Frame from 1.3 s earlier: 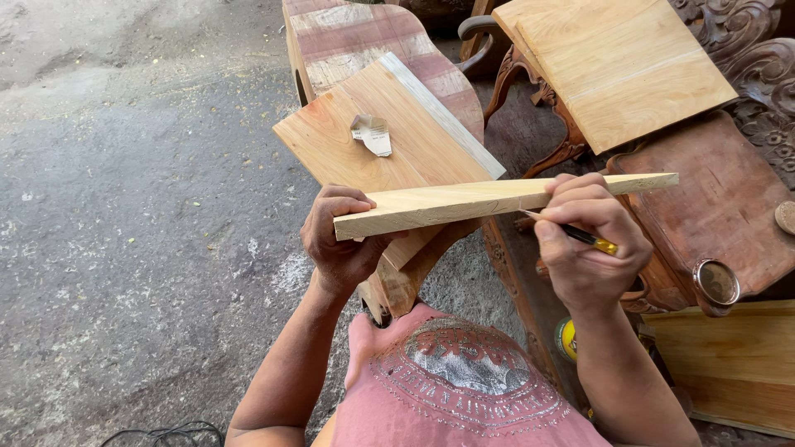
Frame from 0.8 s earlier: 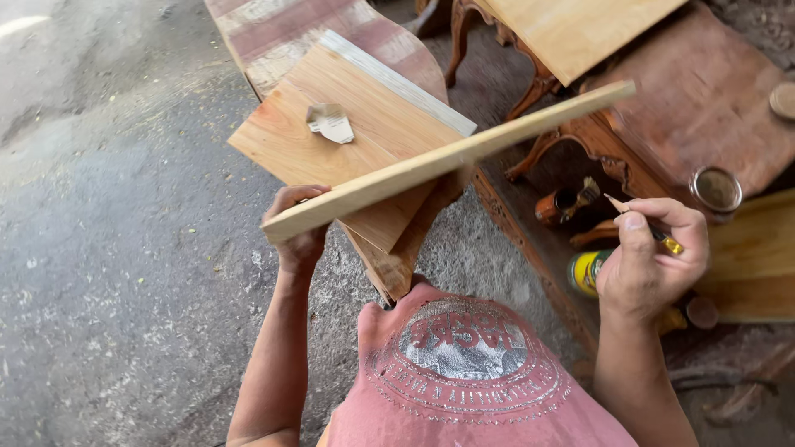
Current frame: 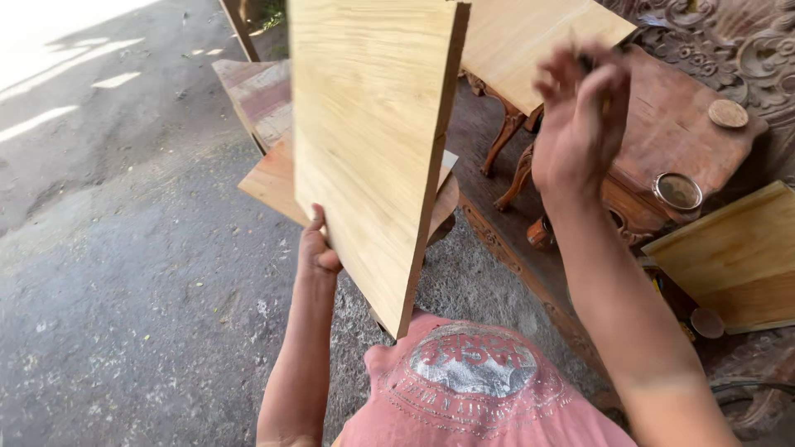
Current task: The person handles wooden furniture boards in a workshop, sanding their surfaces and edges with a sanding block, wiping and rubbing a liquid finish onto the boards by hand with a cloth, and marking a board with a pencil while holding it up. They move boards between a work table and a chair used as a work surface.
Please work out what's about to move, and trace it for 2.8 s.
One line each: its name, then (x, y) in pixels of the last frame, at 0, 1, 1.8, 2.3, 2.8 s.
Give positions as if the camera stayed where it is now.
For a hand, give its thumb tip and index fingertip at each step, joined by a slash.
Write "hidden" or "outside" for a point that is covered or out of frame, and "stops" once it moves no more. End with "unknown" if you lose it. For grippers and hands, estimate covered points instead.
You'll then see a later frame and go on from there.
pale wooden board: (370, 143) (439, 179) (425, 191) stops
black and yellow pencil: (586, 65) (612, 49) (483, 203) (484, 204) (503, 198)
left hand: (315, 204)/(337, 204) (370, 230)/(328, 225) (382, 245)/(335, 244) stops
right hand: (603, 71)/(584, 51) (595, 44)/(607, 23) (454, 200)/(463, 194) (456, 199)/(461, 194) (478, 193)/(484, 191)

